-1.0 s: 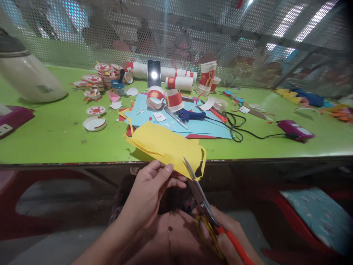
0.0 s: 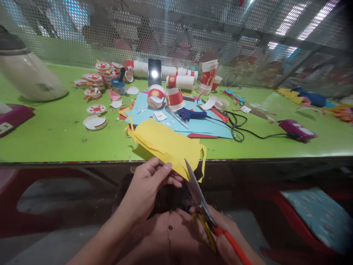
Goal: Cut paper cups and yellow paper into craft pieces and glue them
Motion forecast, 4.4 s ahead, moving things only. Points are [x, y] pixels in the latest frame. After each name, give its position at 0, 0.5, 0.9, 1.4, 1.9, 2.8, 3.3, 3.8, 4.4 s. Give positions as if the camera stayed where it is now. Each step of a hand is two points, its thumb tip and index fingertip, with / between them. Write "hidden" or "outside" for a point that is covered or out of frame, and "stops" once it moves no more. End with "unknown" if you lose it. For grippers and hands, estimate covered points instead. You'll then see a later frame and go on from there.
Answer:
yellow paper sheet: [168, 146] [169, 147] [170, 148] [173, 149] [176, 150] [178, 152] [169, 145] stops
right hand: [203, 210]/[188, 216] [214, 227]/[191, 221] [213, 228]/[188, 220] [202, 217]/[188, 219] [213, 241]/[192, 219] [205, 231]/[188, 217] [211, 229]/[186, 212] [216, 231]/[188, 216] [216, 232]/[188, 216]

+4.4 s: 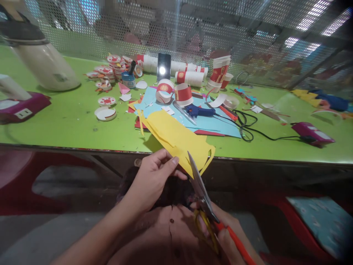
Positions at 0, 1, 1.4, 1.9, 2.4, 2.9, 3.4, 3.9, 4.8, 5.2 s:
yellow paper sheet: [178, 140] [179, 141] [182, 143] [184, 143] [189, 149] [190, 150] [192, 152] [193, 154] stops
left hand: [184, 160]/[185, 160] [181, 159]/[183, 163] [181, 159]/[182, 163] [181, 160]/[180, 166] [178, 154]/[175, 159] [179, 154]/[173, 158] [179, 156]/[173, 158] [179, 157]/[172, 160] stops
right hand: [220, 226]/[192, 209] [216, 225]/[191, 210] [213, 224]/[192, 212] [214, 231]/[191, 212] [212, 229]/[189, 213] [213, 236]/[190, 217] [211, 234]/[194, 222] [214, 235]/[191, 216] [209, 236]/[193, 218] [209, 239]/[192, 218]

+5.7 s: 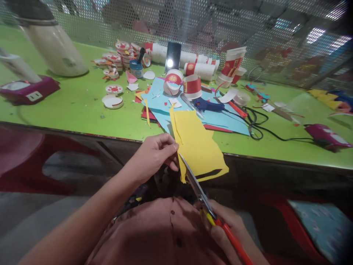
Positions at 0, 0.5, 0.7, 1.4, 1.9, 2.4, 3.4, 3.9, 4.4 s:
yellow paper sheet: [198, 145] [194, 148] [194, 150] [192, 147] [195, 150] [194, 150] [195, 151] [198, 153] [198, 154]
left hand: [184, 147]/[178, 152] [182, 153]/[176, 158] [183, 153]/[177, 160] [180, 152]/[176, 157] [183, 156]/[178, 161] [183, 156]/[178, 163] [181, 156]/[180, 162] [183, 155]/[182, 162] [180, 154]/[179, 162]
right hand: [212, 227]/[194, 207] [212, 235]/[194, 214] [210, 231]/[193, 215] [208, 230]/[193, 212] [209, 231]/[193, 214] [206, 231]/[193, 213] [203, 225]/[192, 212] [206, 224]/[193, 211] [205, 226]/[191, 213]

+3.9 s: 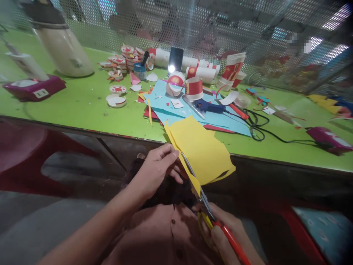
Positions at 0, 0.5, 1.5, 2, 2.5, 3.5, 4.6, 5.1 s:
scissors with red and yellow handles: [208, 210] [206, 209] [205, 207] [205, 207] [205, 206] [206, 204] [234, 133] [211, 103]
yellow paper sheet: [200, 151] [200, 152] [201, 152] [202, 153] [202, 155] [199, 151] [224, 61] [200, 66]
pointed yellow paper strip: hidden hidden hidden hidden hidden [185, 182] [199, 111] [182, 95]
left hand: [185, 153]/[184, 159] [182, 152]/[181, 160] [183, 153]/[183, 164] [182, 151]/[180, 162] [183, 151]/[178, 164] [183, 155]/[175, 168] [188, 71]/[183, 90] [175, 66]/[168, 81]
right hand: [208, 225]/[195, 212] [207, 226]/[193, 214] [204, 218]/[189, 211] [205, 220]/[189, 207] [204, 215]/[189, 207] [207, 216]/[191, 205] [226, 147]/[205, 133] [213, 97]/[190, 108]

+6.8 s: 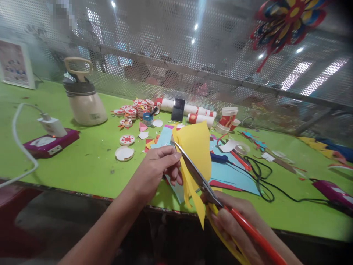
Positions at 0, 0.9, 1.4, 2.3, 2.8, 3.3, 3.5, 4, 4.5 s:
scissors with red and yellow handles: [216, 202] [222, 186] [212, 182] stops
yellow paper sheet: [196, 151] [189, 179] stops
pointed yellow paper strip: [190, 187] [163, 156] [199, 150] [212, 145] [204, 140] [207, 145] [208, 145] [200, 150] [201, 155]
left hand: [183, 155]/[179, 168] [166, 151]/[162, 154] [199, 140]/[194, 142] [208, 133]/[202, 134] [200, 129]/[197, 131] [202, 150]/[214, 149] [201, 146]/[206, 150] [207, 151]/[202, 151] [207, 159]/[201, 154]
right hand: [212, 207]/[202, 212] [221, 195]/[219, 180] [216, 191]/[209, 183] [226, 161]/[216, 169] [215, 156]/[209, 160] [207, 145]/[213, 151] [209, 138]/[214, 149] [207, 137]/[207, 143] [209, 139]/[210, 144]

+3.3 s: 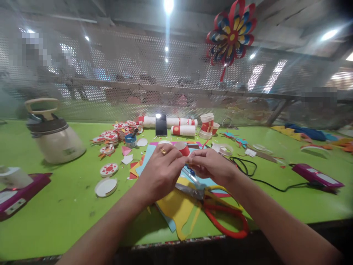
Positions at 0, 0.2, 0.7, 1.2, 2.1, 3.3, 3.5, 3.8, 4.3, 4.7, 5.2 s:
pointed yellow paper strip: [186, 160] [187, 160] [181, 167] [184, 171] [192, 168] [184, 183] [182, 180] [180, 177] [183, 182] stops
left hand: [182, 167]/[193, 163] [181, 163]/[187, 165] [187, 166]/[183, 167] [190, 174]/[185, 169] [196, 190]/[188, 192] [193, 170]/[186, 175] [192, 169]/[182, 175] [189, 167]/[182, 172] [190, 170]/[185, 174] [183, 162]/[184, 171] [190, 168]/[183, 171]
right hand: [186, 161]/[194, 166] [186, 154]/[194, 162] [184, 153]/[187, 158] [187, 154]/[190, 158] [196, 146]/[198, 149] [185, 159]/[187, 163] [185, 155]/[187, 163] [192, 145]/[187, 160] [188, 153]/[187, 165] [184, 158]/[186, 166] [193, 145]/[188, 161]

